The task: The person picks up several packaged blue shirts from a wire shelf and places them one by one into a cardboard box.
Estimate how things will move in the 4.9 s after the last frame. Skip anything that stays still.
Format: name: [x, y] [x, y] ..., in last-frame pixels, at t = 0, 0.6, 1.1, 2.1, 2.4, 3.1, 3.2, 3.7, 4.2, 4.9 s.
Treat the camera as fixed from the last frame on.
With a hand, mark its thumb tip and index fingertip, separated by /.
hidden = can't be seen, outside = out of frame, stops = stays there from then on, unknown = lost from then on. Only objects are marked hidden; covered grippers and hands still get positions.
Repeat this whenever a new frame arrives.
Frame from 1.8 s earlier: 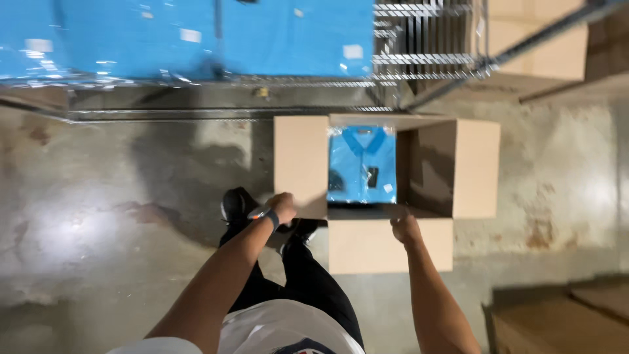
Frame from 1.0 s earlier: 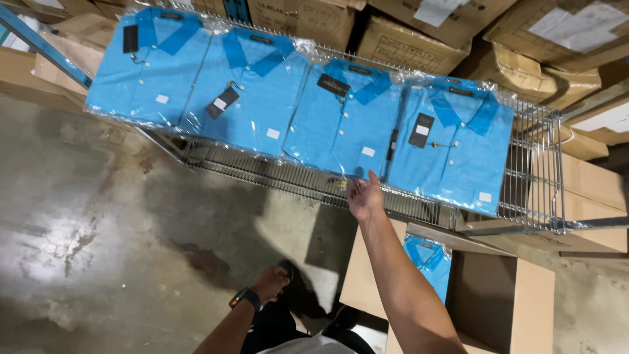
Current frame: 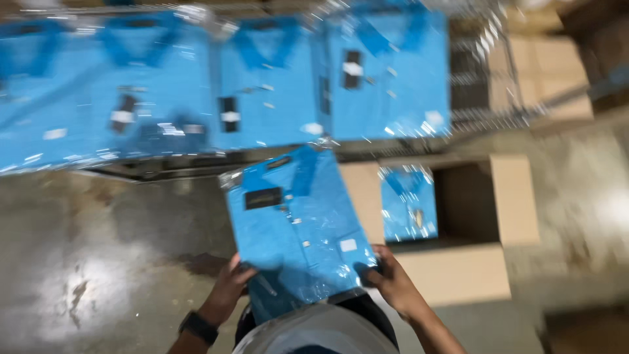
packaged blue polo shirt: [298, 231] [423, 251] [409, 199] [409, 199] [409, 199] [409, 199] [409, 199] hidden hidden hidden
packaged blue polo shirt: [268, 87] [268, 87] [268, 87] [266, 79] [269, 131] [347, 265] [371, 263] [411, 200] stops
packaged blue polo shirt: hidden hidden hidden hidden [267, 65] [267, 65] [267, 65] [267, 65] [267, 65] [266, 79]
left hand: [264, 254]/[253, 234] [403, 262]/[393, 246] [363, 241]/[356, 243] [247, 225]/[250, 227] [209, 197]/[216, 194] [320, 261]/[321, 253] [345, 259]/[344, 250] [392, 232]/[385, 218] [308, 249]/[301, 243] [239, 230]/[245, 225]
right hand: [365, 267]/[365, 245] [481, 275]/[481, 266] [445, 249]/[441, 241] [297, 124]/[295, 126] [297, 188]/[298, 191] [401, 290]/[402, 279] [423, 289]/[427, 279] [466, 264]/[481, 253] [380, 228]/[378, 221] [294, 123]/[292, 127]

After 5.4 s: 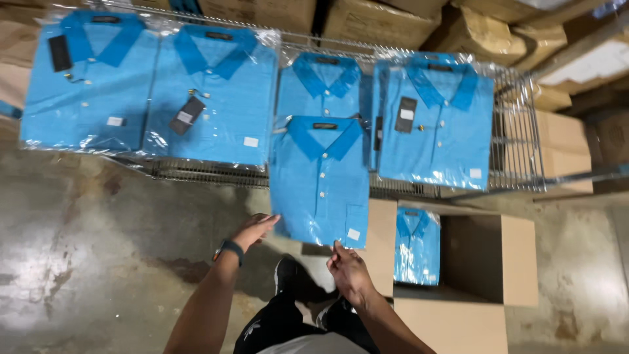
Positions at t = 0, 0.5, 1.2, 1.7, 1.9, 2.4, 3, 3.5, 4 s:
packaged blue polo shirt: [320, 181] [342, 271] [421, 249] stops
packaged blue polo shirt: [322, 90] [322, 90] [322, 90] [322, 90] [322, 90] [318, 113] [313, 200] [356, 273] [451, 278]
left hand: [279, 212]/[276, 218] [317, 290]/[315, 287] [404, 274]/[394, 261] [312, 290]/[310, 285] [301, 293]/[303, 288] [272, 272]/[268, 268] [253, 214]/[255, 209] [324, 277]/[323, 267] [413, 275]/[409, 259]
right hand: [338, 241]/[339, 247] [396, 312]/[395, 304] [471, 316]/[480, 319] [415, 308]/[407, 286] [375, 245]/[374, 241] [341, 157]/[337, 163] [333, 257]/[330, 266] [400, 305]/[401, 298] [477, 317]/[481, 317]

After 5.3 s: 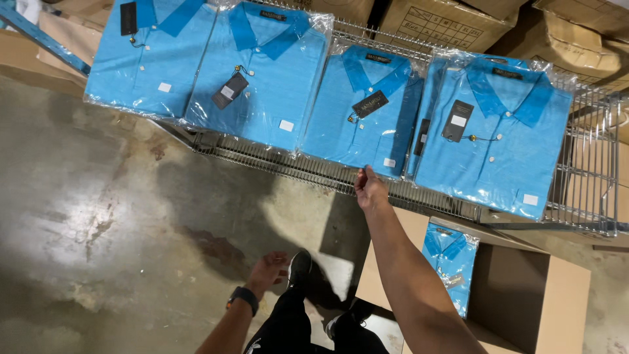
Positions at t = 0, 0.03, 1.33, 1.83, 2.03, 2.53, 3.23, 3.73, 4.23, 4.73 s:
packaged blue polo shirt: [362, 110] [362, 110] [448, 324] [450, 270] [450, 270] [450, 270] [450, 270] [450, 270] [450, 270] hidden
packaged blue polo shirt: hidden hidden [364, 118] [364, 118] [364, 118] [364, 118] [346, 178] [388, 308] [478, 312] [454, 265]
left hand: [287, 259]/[286, 255] [282, 258]/[282, 254] [420, 300]/[418, 287] [400, 277]/[392, 272] [361, 274]/[354, 272] [313, 263]/[311, 262] [279, 198]/[284, 196] [349, 275]/[348, 271] [439, 281]/[432, 271] [365, 282]/[359, 277]
right hand: [368, 165]/[363, 168] [367, 167]/[363, 169] outside [468, 352]/[466, 351] [448, 335]/[446, 334] [387, 182]/[383, 186] [363, 242]/[361, 247] outside outside [439, 311]/[439, 310]

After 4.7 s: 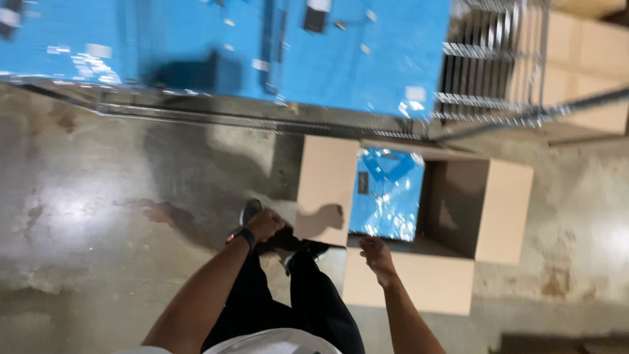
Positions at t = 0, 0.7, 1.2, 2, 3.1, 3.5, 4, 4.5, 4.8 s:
packaged blue polo shirt: [211, 39] [237, 27] [235, 130] [390, 249] [392, 192] [392, 192] [392, 192] [392, 192] hidden
packaged blue polo shirt: hidden hidden [226, 22] [226, 22] [226, 22] [221, 50] [257, 192] [385, 252] [391, 188]
left hand: [284, 223]/[282, 219] [176, 219]/[178, 220] [151, 143]/[164, 141] [351, 207]/[349, 201] [168, 162]/[177, 163] [135, 175]/[147, 181] [209, 177]/[209, 173] [349, 221]/[348, 216] [346, 198]/[339, 190]
right hand: [359, 238]/[362, 237] [248, 93]/[245, 96] [238, 195]/[236, 202] [435, 296]/[429, 301] [261, 86]/[264, 95] [247, 115]/[250, 122] [294, 246]/[299, 253] [421, 298]/[427, 305] [415, 274]/[429, 278]

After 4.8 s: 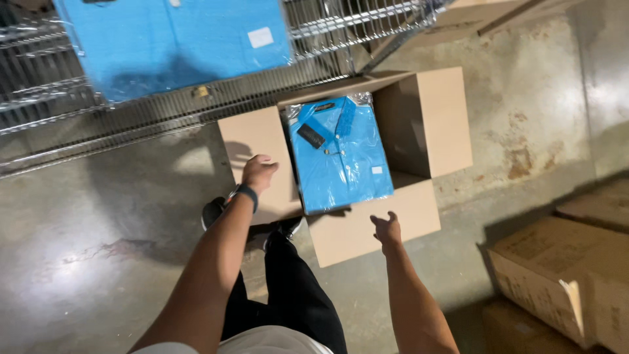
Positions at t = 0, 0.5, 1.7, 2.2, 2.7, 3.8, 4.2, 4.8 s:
packaged blue polo shirt: hidden hidden outside outside outside [348, 158] [329, 149] [329, 149]
bundle of packaged blue shirts: [177, 34] [177, 34] [177, 34] [177, 34] [177, 34] [177, 34] [177, 34] outside
left hand: [277, 168]/[269, 162] [171, 218]/[175, 217] outside outside outside [209, 293]/[210, 276] [215, 283]/[216, 270] [100, 74]/[94, 62]
right hand: [371, 214]/[387, 211] [273, 213]/[280, 202] [16, 188]/[48, 184] outside outside [372, 173]/[367, 161] [340, 159]/[339, 145] [284, 6]/outside

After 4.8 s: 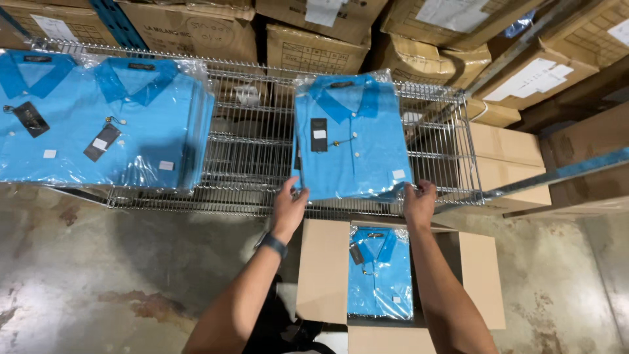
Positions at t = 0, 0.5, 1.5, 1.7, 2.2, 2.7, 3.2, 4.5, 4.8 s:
bundle of packaged blue shirts: [352, 138] [349, 170] [490, 276] [474, 270] [444, 268] [450, 267] stops
bundle of packaged blue shirts: hidden [342, 150] [342, 150] [342, 150] [342, 150] [342, 150] [342, 150] [458, 302] [484, 276]
left hand: [310, 191]/[302, 182] [304, 187]/[300, 185] [398, 341]/[392, 337] [364, 348]/[356, 347] unknown
right hand: [405, 183]/[418, 182] [384, 218]/[394, 213] [499, 314]/[496, 302] [479, 300]/[475, 290] [442, 297]/[443, 291] [422, 314]/[429, 308] [412, 199]/[410, 194] [472, 329]/[474, 323] [490, 297]/[488, 289]

